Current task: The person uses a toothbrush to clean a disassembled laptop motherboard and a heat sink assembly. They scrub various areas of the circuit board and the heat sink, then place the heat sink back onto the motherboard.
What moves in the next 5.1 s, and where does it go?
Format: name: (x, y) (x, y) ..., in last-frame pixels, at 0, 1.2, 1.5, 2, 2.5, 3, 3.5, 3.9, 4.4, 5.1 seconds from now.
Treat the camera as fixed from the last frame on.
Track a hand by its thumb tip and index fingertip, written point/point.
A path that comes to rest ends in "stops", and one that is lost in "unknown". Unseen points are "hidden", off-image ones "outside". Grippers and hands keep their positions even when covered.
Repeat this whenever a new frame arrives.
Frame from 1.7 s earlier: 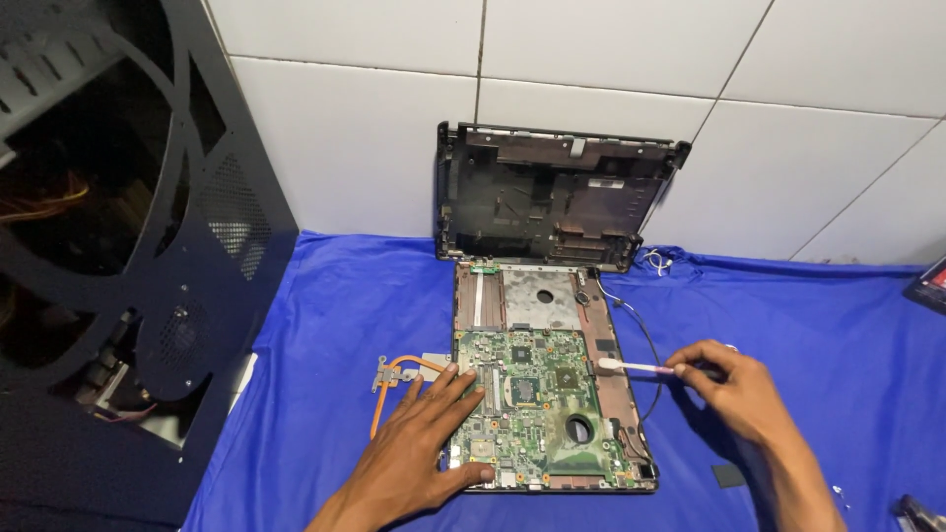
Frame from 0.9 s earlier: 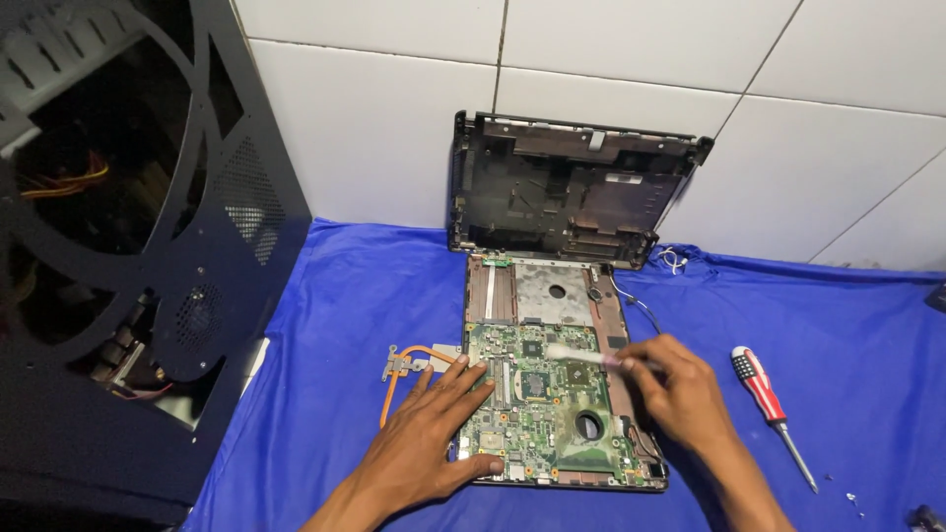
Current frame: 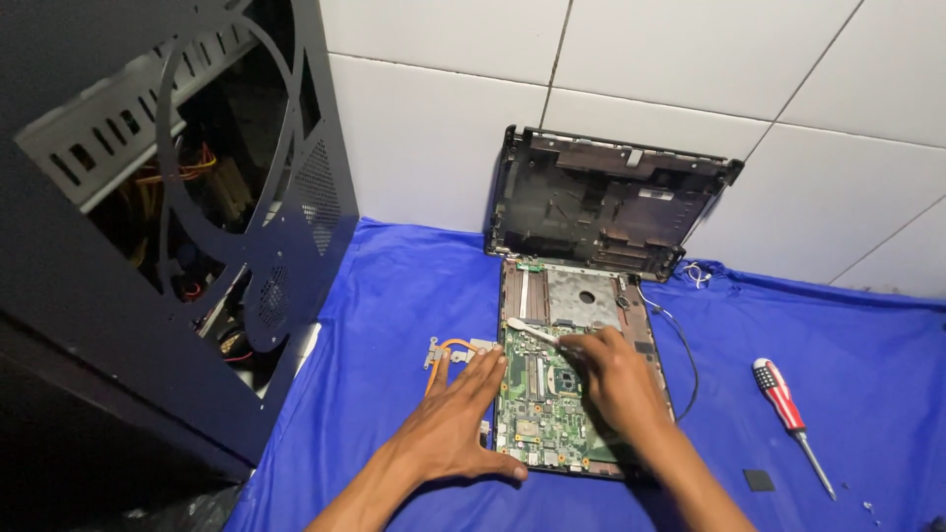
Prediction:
white and pink toothbrush: (556, 340) (581, 420) (576, 417) (597, 426) (582, 428) (588, 430) (605, 432) (625, 400) (622, 393) (630, 360)
right hand: (588, 358)/(563, 336) (633, 443)/(589, 420) (624, 430)/(586, 416) (641, 409)/(608, 416) (609, 393)/(598, 409) (612, 399)/(607, 408) (632, 402)/(626, 404) (656, 368)/(647, 378) (658, 364)/(647, 368) (636, 369)/(642, 363)

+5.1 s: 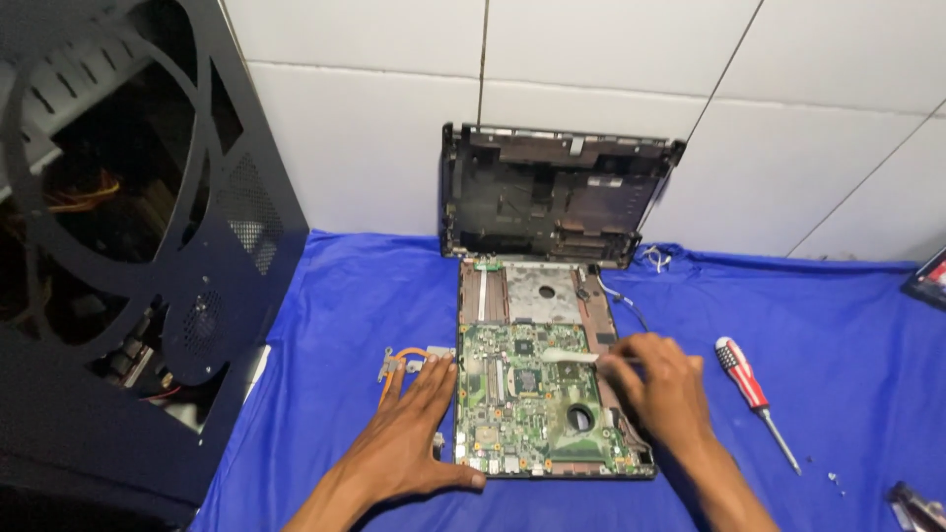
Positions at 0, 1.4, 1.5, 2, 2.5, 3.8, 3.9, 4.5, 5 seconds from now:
white and pink toothbrush: (596, 358) (571, 342) (597, 341) (644, 357) (643, 364) (615, 338) (603, 348) (603, 349) (567, 392)
right hand: (602, 366)/(608, 360) (610, 363)/(584, 348) (641, 359)/(614, 344) (673, 368)/(662, 357) (671, 371)/(661, 366) (642, 357)/(631, 345) (632, 365)/(622, 353) (628, 362)/(619, 353) (597, 392)/(586, 391)

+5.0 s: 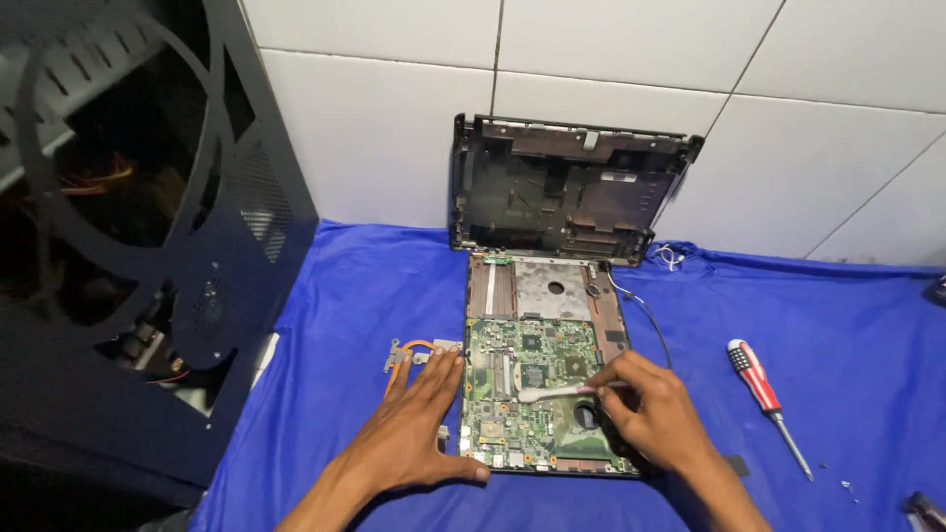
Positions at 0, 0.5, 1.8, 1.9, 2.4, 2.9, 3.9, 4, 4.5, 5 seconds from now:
white and pink toothbrush: (573, 390) (558, 373) (484, 362) (475, 355) (447, 342) (462, 334) (461, 332) (471, 341) (473, 376) (467, 401)
left hand: (490, 478)/(461, 359) (490, 477)/(460, 358) (499, 373)/(511, 369) (482, 362)/(500, 369) (449, 348)/(440, 349) (462, 338)/(453, 340) (465, 336)/(452, 337) (477, 346)/(466, 349) (473, 382)/(461, 388) (468, 406)/(447, 406)
right hand: (604, 392)/(593, 390) (590, 388)/(578, 379) (513, 432)/(511, 412) (479, 470)/(487, 427) (556, 399)/(564, 344) (559, 399)/(567, 345) (578, 383)/(572, 348) stops

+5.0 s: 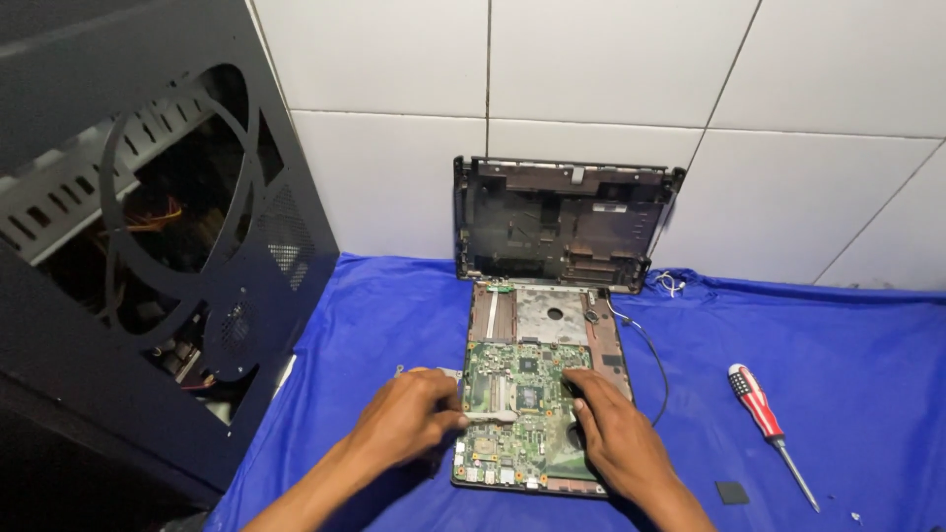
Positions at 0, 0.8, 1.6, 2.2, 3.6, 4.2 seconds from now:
white and pink toothbrush: (466, 418) (472, 432) (473, 445) (471, 466) (437, 473) (449, 439)
left hand: (466, 423)/(446, 422) (472, 437)/(459, 437) (468, 448)/(456, 447) (466, 473)/(448, 469) (434, 492)/(434, 474) (433, 472)/(431, 451)

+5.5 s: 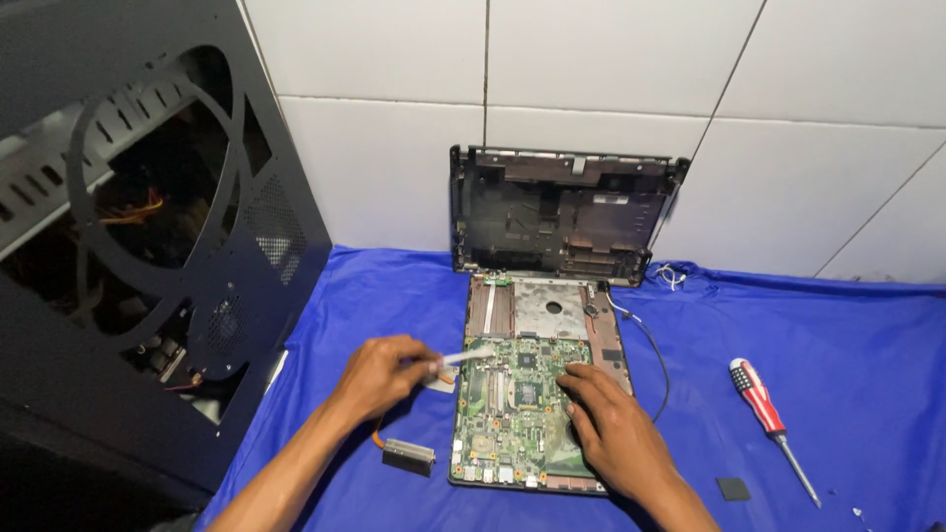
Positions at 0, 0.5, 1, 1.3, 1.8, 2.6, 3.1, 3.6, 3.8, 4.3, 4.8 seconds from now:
white and pink toothbrush: (446, 361) (452, 341) (453, 346) (469, 351) (457, 356) (478, 397) (478, 424) (443, 437) (433, 435) (426, 431) (442, 415)
left hand: (434, 368)/(439, 364) (446, 344)/(451, 341) (445, 348)/(448, 343) (462, 354)/(461, 351) (446, 360)/(449, 357) (466, 400)/(469, 401) (466, 425)/(461, 430) (430, 443)/(432, 438) (417, 441)/(421, 440) (409, 435)/(411, 436) (425, 419)/(416, 420)

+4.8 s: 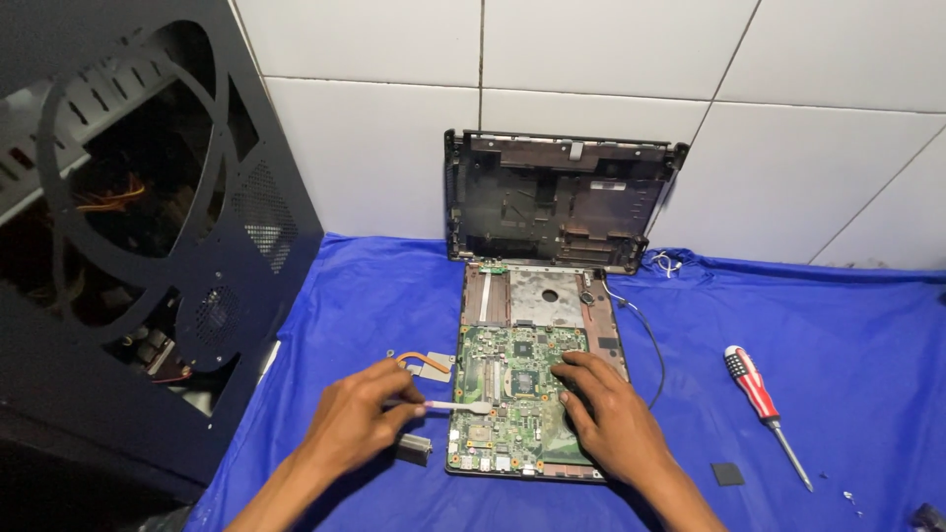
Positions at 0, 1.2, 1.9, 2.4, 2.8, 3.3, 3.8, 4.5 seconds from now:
white and pink toothbrush: (439, 405) (449, 355) (441, 343) (448, 336) (457, 350) (496, 362) (561, 351) (568, 353)
left hand: (422, 408)/(413, 410) (442, 360)/(434, 361) (432, 348)/(425, 351) (443, 339)/(434, 342) (451, 353)/(443, 357) (484, 362)/(475, 361) (534, 343)/(543, 317) (465, 352)/(472, 326)
right hand: (564, 394)/(555, 368) (565, 395)/(554, 368) (563, 394)/(553, 369) (563, 395)/(553, 368) (564, 396)/(554, 369) (564, 393)/(554, 366) (578, 384)/(566, 356) (613, 360)/(589, 348)

